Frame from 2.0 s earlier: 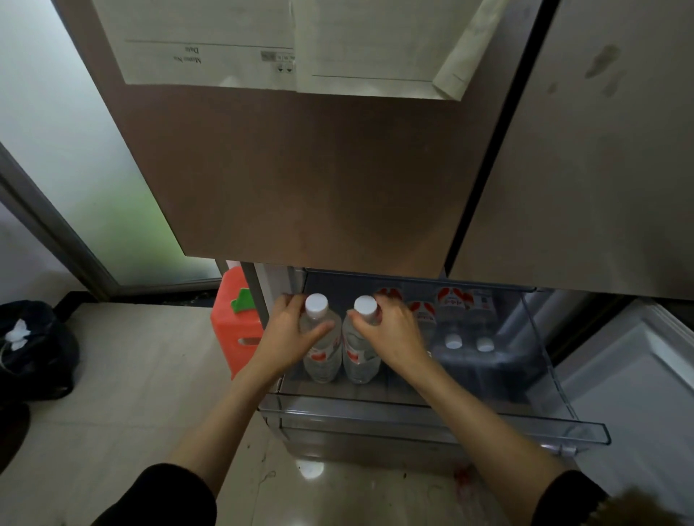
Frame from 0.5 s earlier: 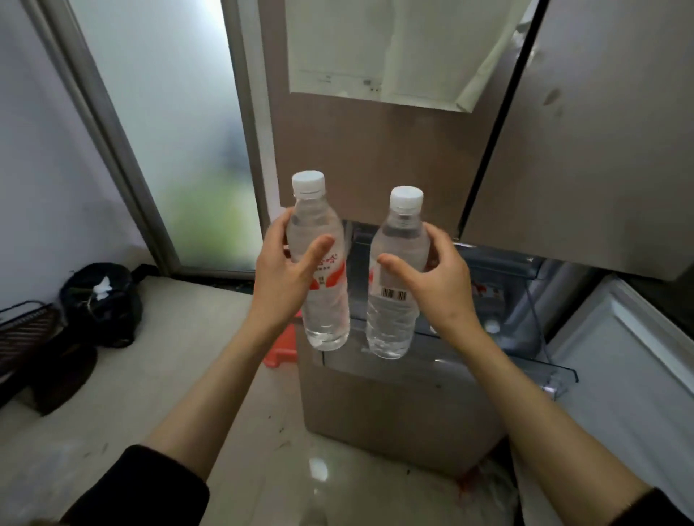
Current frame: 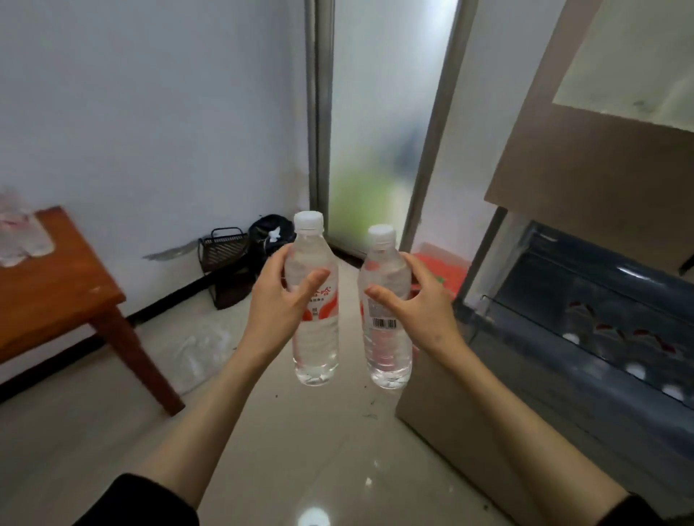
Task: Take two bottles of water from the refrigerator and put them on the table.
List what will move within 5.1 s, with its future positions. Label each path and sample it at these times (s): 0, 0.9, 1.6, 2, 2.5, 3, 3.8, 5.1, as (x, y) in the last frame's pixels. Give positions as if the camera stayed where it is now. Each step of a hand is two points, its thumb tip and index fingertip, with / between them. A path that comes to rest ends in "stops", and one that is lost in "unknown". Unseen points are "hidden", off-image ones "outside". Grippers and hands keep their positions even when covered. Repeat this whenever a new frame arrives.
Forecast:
clear water bottle with red label: (312, 302) outside outside outside outside outside outside hidden
clear water bottle with red label: (386, 309) outside outside outside outside outside outside hidden
left hand: (326, 269)/(308, 242) outside outside outside outside outside (6, 189)/(12, 157) (501, 294)/(521, 261)
right hand: (363, 287)/(385, 252) outside outside outside outside outside (26, 209)/(38, 160) (505, 302)/(572, 290)

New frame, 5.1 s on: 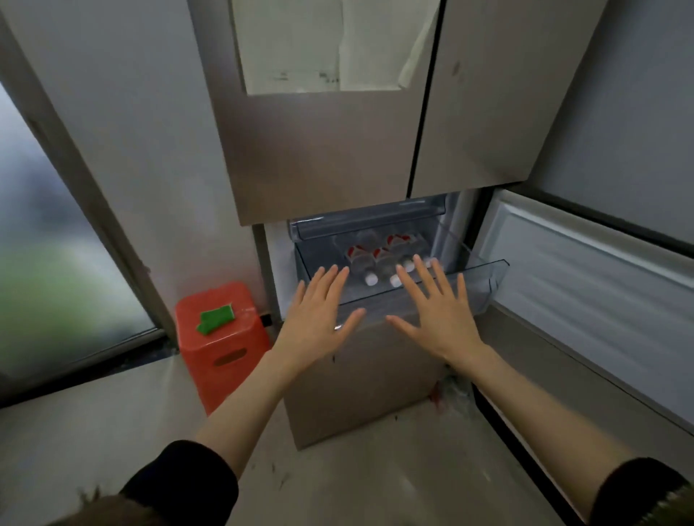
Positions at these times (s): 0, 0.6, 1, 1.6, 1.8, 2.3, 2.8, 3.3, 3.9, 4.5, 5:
clear water bottle with red label: (361, 261) (361, 261) (361, 261) (363, 263) (354, 257) (378, 258) (382, 260) (377, 259) (388, 239) (450, 269) outside
clear water bottle with red label: (387, 261) (387, 261) (387, 261) (389, 255) (395, 253) (409, 254) (406, 257) (400, 258) (415, 239) (454, 252) outside
left hand: (363, 308)/(346, 263) (386, 267)/(368, 260) (380, 272)/(370, 281) (376, 273)/(371, 277) (363, 263)/(347, 275) (376, 235)/(360, 237) (393, 261)/(373, 239) (389, 264)/(365, 242) (401, 250)/(371, 222) (448, 250)/(398, 230) outside
right hand: (385, 317)/(399, 260) (416, 259)/(418, 249) (396, 268)/(397, 275) (390, 270)/(393, 269) (399, 261)/(400, 262) (406, 234)/(414, 229) (407, 262)/(396, 239) (397, 263)/(395, 243) (410, 248)/(408, 222) (445, 250)/(426, 217) outside

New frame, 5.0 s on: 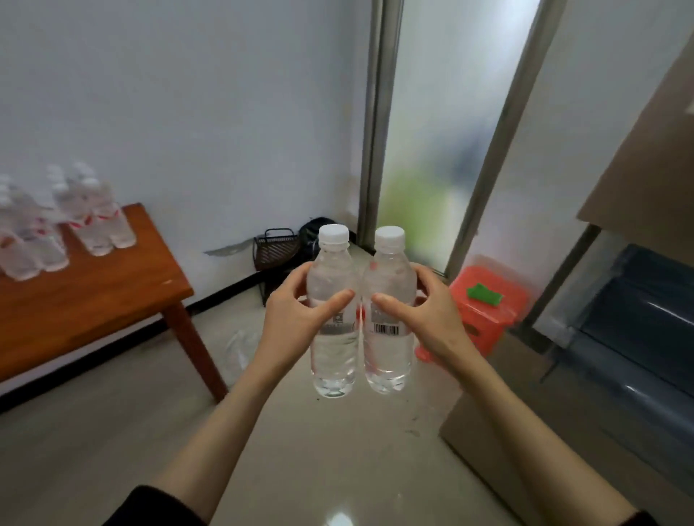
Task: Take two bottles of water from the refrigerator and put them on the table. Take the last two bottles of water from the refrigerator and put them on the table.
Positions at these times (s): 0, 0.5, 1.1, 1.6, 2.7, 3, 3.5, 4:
clear water bottle with red label: (334, 312) (85, 278) (52, 225) (57, 216) (54, 201) (45, 191) hidden hidden
clear water bottle with red label: (388, 311) (147, 265) (99, 214) (98, 211) (86, 200) (86, 200) (86, 200) hidden
left hand: (353, 293)/(338, 263) (113, 266)/(86, 246) (66, 220)/(34, 214) (76, 218)/(53, 214) (84, 215)/(82, 212) (115, 178)/(100, 154) (201, 148)/(215, 120) (351, 247)/(392, 206)
right hand: (372, 295)/(390, 263) (131, 262)/(149, 236) (88, 222)/(95, 206) (88, 219)/(101, 210) (96, 212)/(107, 196) (144, 184)/(144, 152) (233, 159)/(252, 119) (397, 270)/(457, 227)

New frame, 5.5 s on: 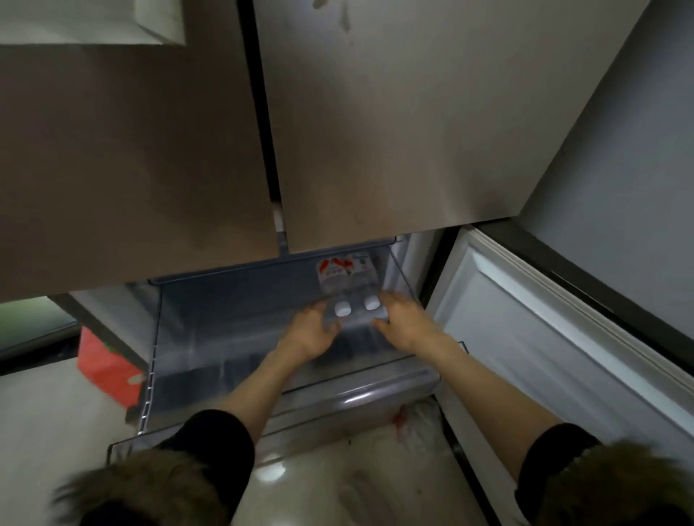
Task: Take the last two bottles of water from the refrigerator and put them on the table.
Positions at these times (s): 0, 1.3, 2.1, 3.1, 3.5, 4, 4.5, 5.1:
clear water bottle with red label: (336, 282) (319, 290) (283, 345) (295, 336) (296, 337) (206, 368) hidden hidden
clear water bottle with red label: (363, 278) (367, 289) (361, 334) (344, 324) (341, 326) (300, 333) hidden hidden
left hand: (340, 321)/(331, 297) (320, 309)/(312, 313) (283, 303)/(259, 299) (308, 345)/(280, 299) (313, 341)/(278, 307) (230, 334)/(156, 289) unknown
right hand: (370, 322)/(375, 294) (359, 316)/(374, 312) (353, 295)/(372, 287) (332, 334)/(345, 293) (327, 335)/(341, 299) (262, 324)/(283, 260) unknown

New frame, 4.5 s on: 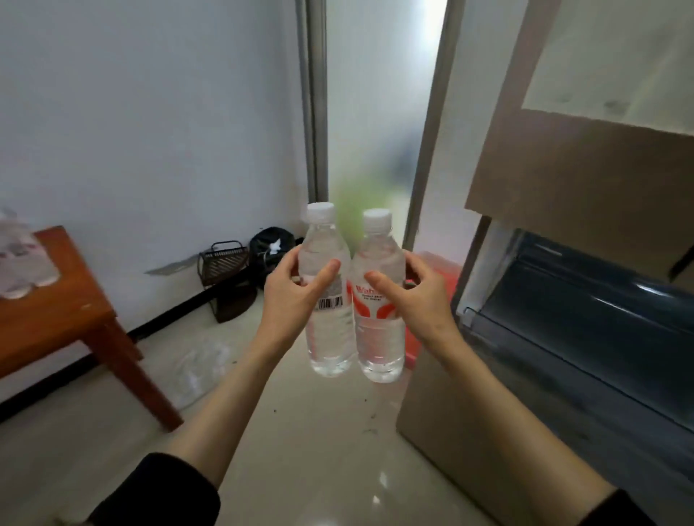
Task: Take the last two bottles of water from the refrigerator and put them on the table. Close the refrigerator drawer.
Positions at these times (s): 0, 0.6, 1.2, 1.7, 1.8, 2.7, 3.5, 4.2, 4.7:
clear water bottle with red label: (326, 291) outside outside outside outside outside outside hidden hidden
clear water bottle with red label: (380, 298) outside outside outside outside outside outside hidden hidden
left hand: (337, 262)/(323, 244) outside outside outside outside outside outside (103, 316)/(147, 273) (328, 411)/(368, 355)
right hand: (363, 274)/(376, 255) (1, 321)/(30, 289) outside outside outside outside outside (130, 346)/(186, 303) (385, 465)/(449, 436)

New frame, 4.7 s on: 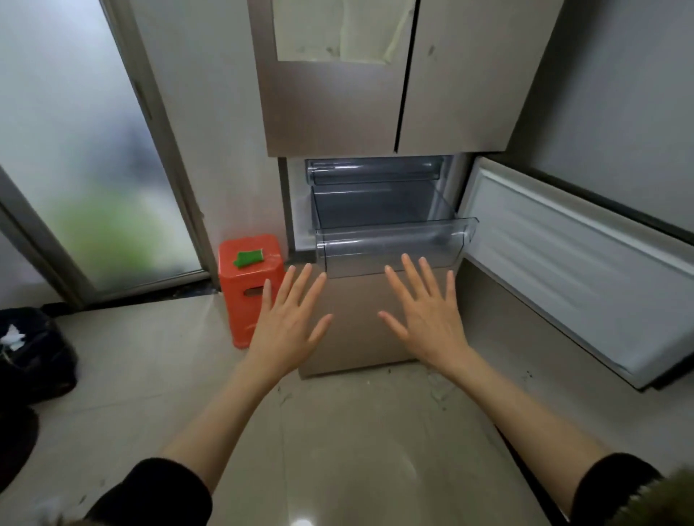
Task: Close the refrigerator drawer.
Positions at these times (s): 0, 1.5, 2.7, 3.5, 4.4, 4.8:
clear plastic refrigerator drawer: (388, 230) (388, 230) (379, 203) stops
refrigerator compartment door with white lining: (575, 266) (575, 266) (575, 266) (575, 266) (555, 278) (529, 296)
left hand: (332, 313)/(321, 269) (364, 249)/(358, 219) (363, 213)/(352, 192) (387, 214)/(377, 195) (563, 259)/(560, 231) (536, 258)/(531, 229)
right hand: (380, 312)/(392, 274) (403, 238)/(406, 212) (393, 217)/(393, 193) (420, 210)/(421, 188) (640, 255)/(671, 224) (616, 262)/(626, 232)

